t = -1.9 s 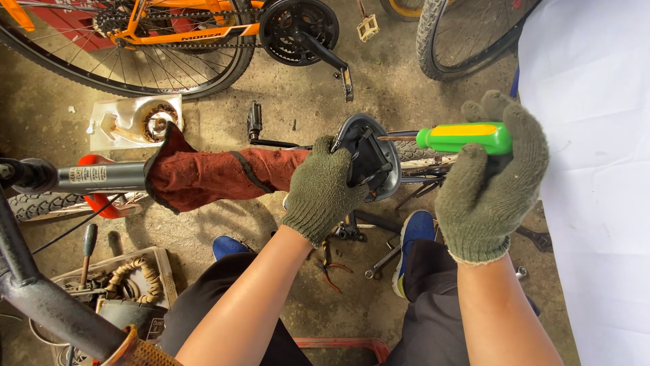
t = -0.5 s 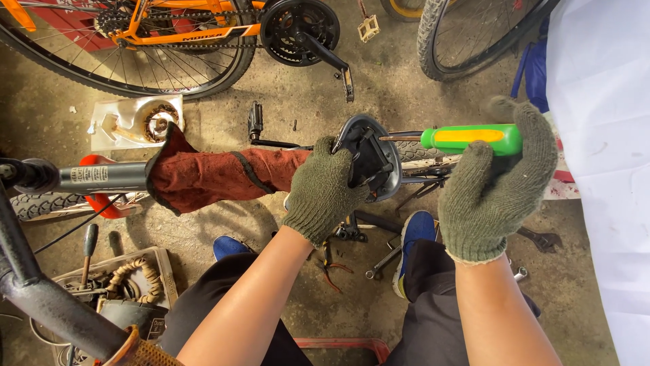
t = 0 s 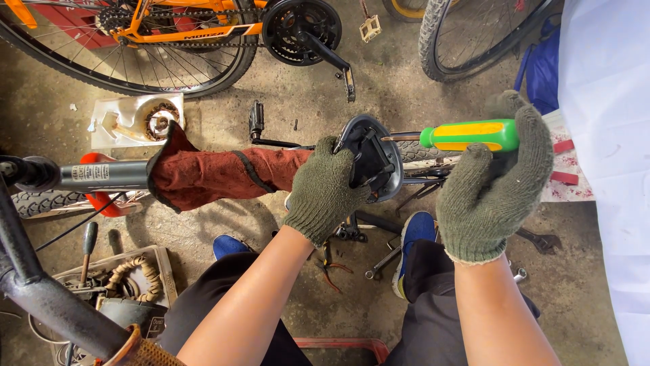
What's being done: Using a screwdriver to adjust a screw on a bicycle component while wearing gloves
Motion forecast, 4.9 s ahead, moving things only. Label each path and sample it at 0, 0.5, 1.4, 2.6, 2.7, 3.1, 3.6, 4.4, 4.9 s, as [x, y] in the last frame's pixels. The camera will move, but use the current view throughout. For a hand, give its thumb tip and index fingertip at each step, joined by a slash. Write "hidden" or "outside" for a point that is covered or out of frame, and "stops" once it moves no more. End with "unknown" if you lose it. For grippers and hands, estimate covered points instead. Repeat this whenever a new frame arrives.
right hand: [486, 143]/[526, 113] [490, 144]/[544, 110] [482, 119]/[546, 103] [472, 125]/[522, 106] [476, 136]/[523, 111] [474, 124]/[522, 109] [467, 118]/[531, 99] [488, 128]/[530, 96] [461, 121]/[516, 105]

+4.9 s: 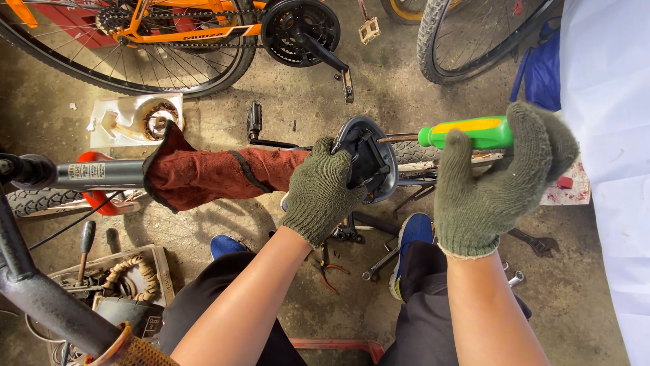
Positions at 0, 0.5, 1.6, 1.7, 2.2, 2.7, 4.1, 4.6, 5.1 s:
green and yellow screwdriver: [453, 133] [456, 133] [442, 137] [441, 141] [446, 137] [466, 135] [466, 128] [474, 137] [476, 128]
left hand: [362, 185]/[345, 168] [362, 186]/[345, 168] [363, 186]/[348, 164] [363, 186]/[346, 167] [363, 185]/[347, 164] [362, 182]/[347, 164] [367, 183]/[349, 161] stops
right hand: [456, 122]/[511, 106] [473, 121]/[529, 100] [452, 142]/[516, 112] [463, 152]/[510, 120] [476, 148]/[508, 117] [503, 125]/[577, 102] [466, 121]/[528, 93] [482, 121]/[586, 99] [487, 113]/[583, 89]

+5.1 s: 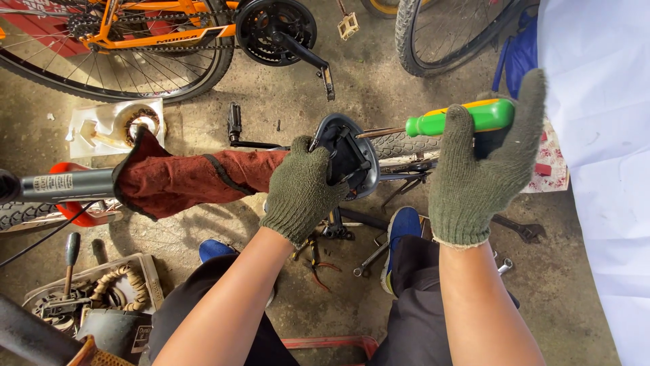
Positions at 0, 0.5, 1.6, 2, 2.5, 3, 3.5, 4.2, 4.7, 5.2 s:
green and yellow screwdriver: [442, 122] [439, 122] [431, 126] [431, 122] [425, 117] [426, 127] [434, 114] [439, 110] [436, 109] [432, 116]
right hand: [453, 106]/[537, 80] [462, 111]/[521, 88] [453, 121]/[536, 95] [444, 114]/[523, 90] [449, 117]/[505, 94] [448, 119]/[514, 93] [433, 99]/[532, 73] [472, 102]/[530, 74] [468, 102]/[516, 77] [457, 106]/[509, 81]

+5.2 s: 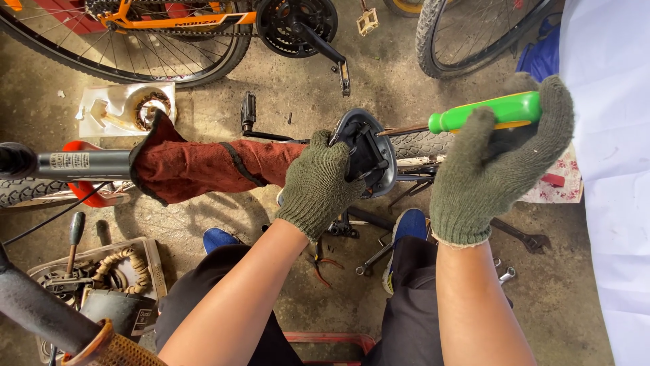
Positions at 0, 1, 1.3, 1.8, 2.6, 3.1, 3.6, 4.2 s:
green and yellow screwdriver: [464, 117] [469, 124] [475, 121] [473, 124] [477, 125] [467, 124] [472, 116] [481, 122]
left hand: [362, 178]/[343, 161] [363, 178]/[343, 159] [362, 176]/[342, 162] [360, 177]/[342, 148] [362, 178]/[345, 150] [363, 179]/[344, 154] [363, 178]/[342, 159] [360, 178]/[345, 152]
right hand: [490, 108]/[555, 84] [502, 109]/[565, 89] [513, 117]/[584, 85] [501, 117]/[579, 91] [505, 115]/[579, 88] [484, 106]/[581, 91] [500, 112]/[597, 89] [520, 125]/[608, 101]

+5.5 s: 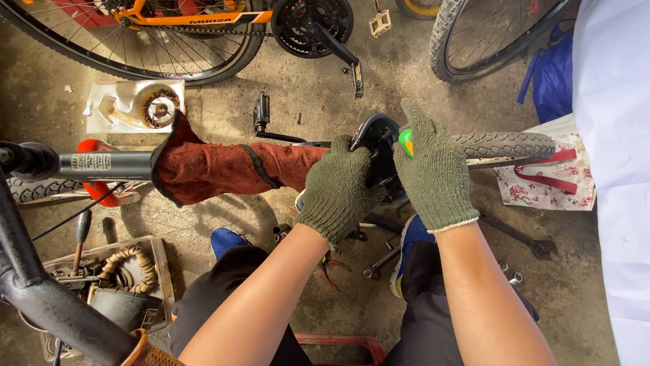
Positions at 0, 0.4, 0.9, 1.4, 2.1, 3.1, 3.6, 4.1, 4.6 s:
green and yellow screwdriver: [408, 144] [410, 143] [415, 142] [424, 142] [412, 171] [402, 172] [415, 168] [426, 199] [419, 211]
left hand: [382, 183]/[363, 163] [382, 187]/[365, 166] [384, 187]/[363, 166] [384, 186]/[363, 163] [382, 182]/[364, 155] [376, 181]/[365, 164] [379, 154]/[354, 145] [379, 188]/[366, 167] [389, 180]/[373, 160]
right hand: [399, 148]/[408, 103] [402, 147]/[411, 102] [405, 144]/[420, 108] [406, 145]/[428, 107] [386, 178]/[418, 144] [402, 180]/[416, 134] [394, 174]/[418, 126] [394, 169]/[432, 150] [431, 176]/[438, 169]

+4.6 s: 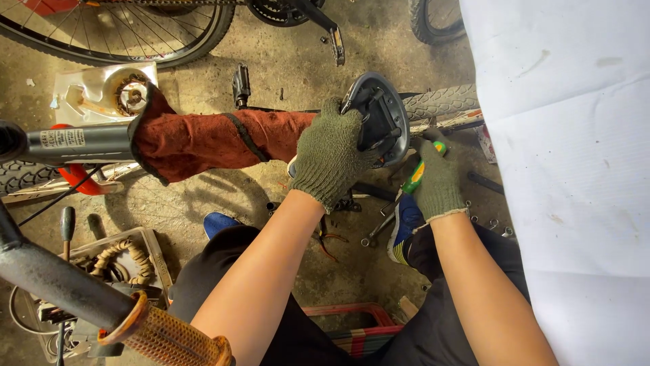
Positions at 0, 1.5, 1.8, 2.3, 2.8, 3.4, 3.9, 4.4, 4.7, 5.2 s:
green and yellow screwdriver: [416, 176] [353, 255] [356, 239] [457, 159] [496, 57] [460, 39] [436, 61] [438, 50] [437, 48] [441, 64]
left hand: [382, 137]/[365, 121] [367, 158]/[351, 136] [363, 156]/[350, 126] [373, 150]/[349, 117] [380, 146]/[352, 126] [378, 143]/[352, 125] [381, 139]/[353, 126] [377, 143]/[356, 122] [375, 145]/[351, 134] [374, 143]/[352, 132]
right hand: [426, 140]/[432, 132] [343, 226]/[345, 225] [352, 210]/[352, 210] [502, 121]/[491, 137] outside outside [443, 22]/[455, 26] [394, 28]/[396, 38] [449, 26]/[458, 19] [460, 29]/[463, 34]

